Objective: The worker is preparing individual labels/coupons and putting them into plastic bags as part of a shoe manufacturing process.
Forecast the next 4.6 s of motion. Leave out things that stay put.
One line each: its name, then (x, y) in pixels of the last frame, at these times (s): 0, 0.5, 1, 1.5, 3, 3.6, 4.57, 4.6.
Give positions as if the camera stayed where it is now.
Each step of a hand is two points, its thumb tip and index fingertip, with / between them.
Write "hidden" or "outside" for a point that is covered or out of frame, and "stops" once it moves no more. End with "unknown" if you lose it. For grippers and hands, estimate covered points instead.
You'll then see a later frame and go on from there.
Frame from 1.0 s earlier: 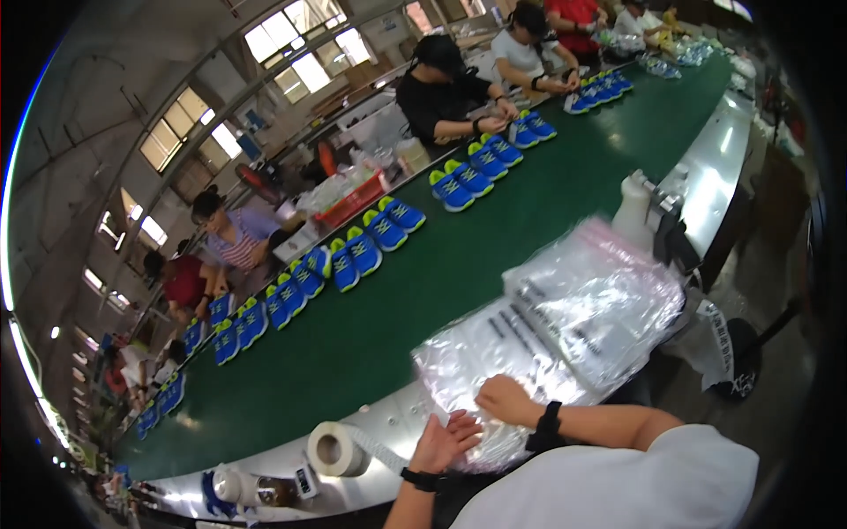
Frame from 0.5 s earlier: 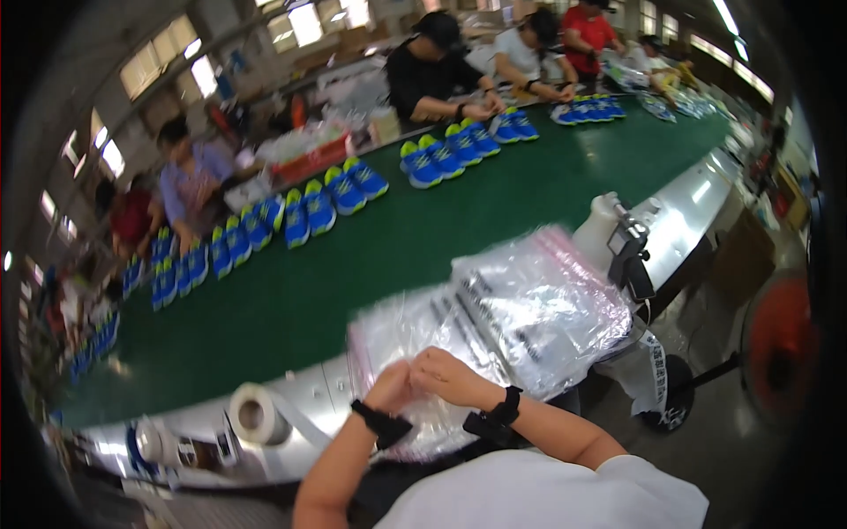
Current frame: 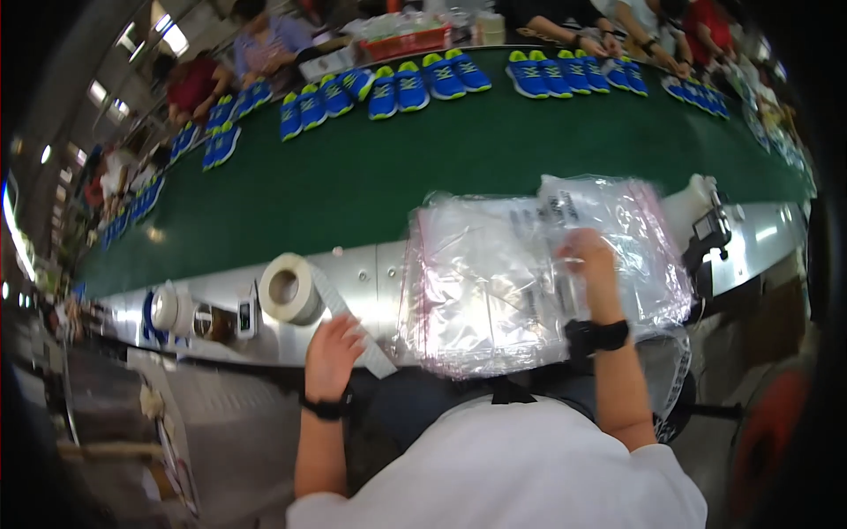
label strip on a roll: (347, 321) (353, 330) (343, 351) (360, 342) (338, 341) (338, 341) (365, 333) (369, 332)
clear plastic bag: (589, 254) (609, 258) (608, 257) (608, 257) (608, 257) hidden hidden hidden
clear plastic bag: (474, 284) (474, 284) (474, 284) (474, 284) (474, 284) (610, 249) stops
small white label: hidden hidden hidden (421, 355) (487, 276) hidden hidden hidden
left hand: (325, 323)/(345, 318) (378, 374)/(383, 376) (379, 354)/(390, 353) (414, 365)/(405, 352) (481, 263)/(484, 254) (324, 378)/(330, 374) (398, 348)/(407, 347) (400, 347)/(407, 345)
right hand: (583, 235)/(569, 237) (645, 278)/(648, 266) (421, 358)/(419, 345) (432, 357)/(431, 357) (507, 277)/(499, 277) (672, 267)/(665, 268) (428, 360)/(431, 364) (427, 362)/(432, 366)

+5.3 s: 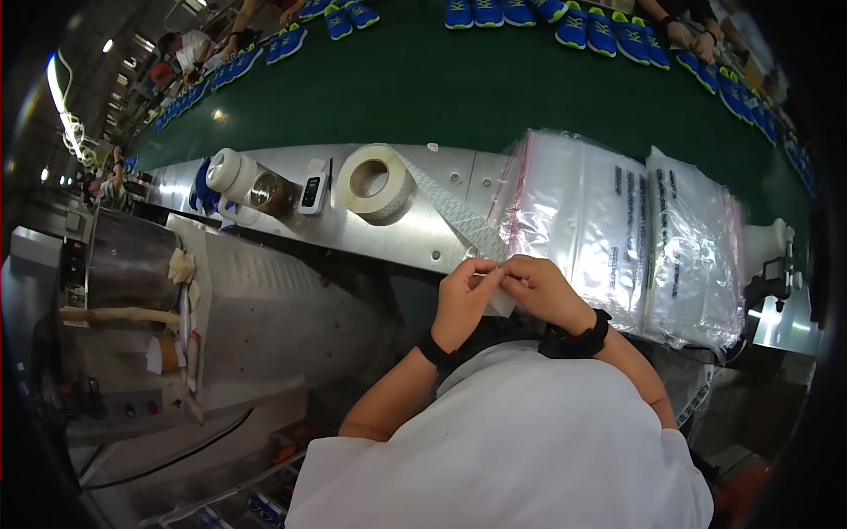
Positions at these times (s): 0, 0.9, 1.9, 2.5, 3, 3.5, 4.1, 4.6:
label strip on a roll: (466, 222) (442, 216) (442, 216) (442, 216) (456, 250) (451, 256) (451, 211) (466, 204)
clear plastic bag: (577, 225) (577, 225) (580, 214) (682, 258) (695, 257) stops
small white label: (495, 270) (535, 246) hidden (695, 257) hidden hidden hidden hidden
left hand: (496, 276)/(497, 266) (516, 248)/(511, 220) (543, 175)/(566, 206) (470, 235)/(483, 225) (452, 281)/(451, 284) (471, 295)/(477, 301) (422, 241)/(424, 236) (472, 273)/(471, 272)
right hand: (504, 278)/(504, 280) (541, 231)/(550, 225) (552, 266)/(558, 236) (717, 322)/(713, 325) (631, 261)/(634, 254) (486, 285)/(487, 288) (517, 291)/(518, 290) (486, 280)/(486, 279)

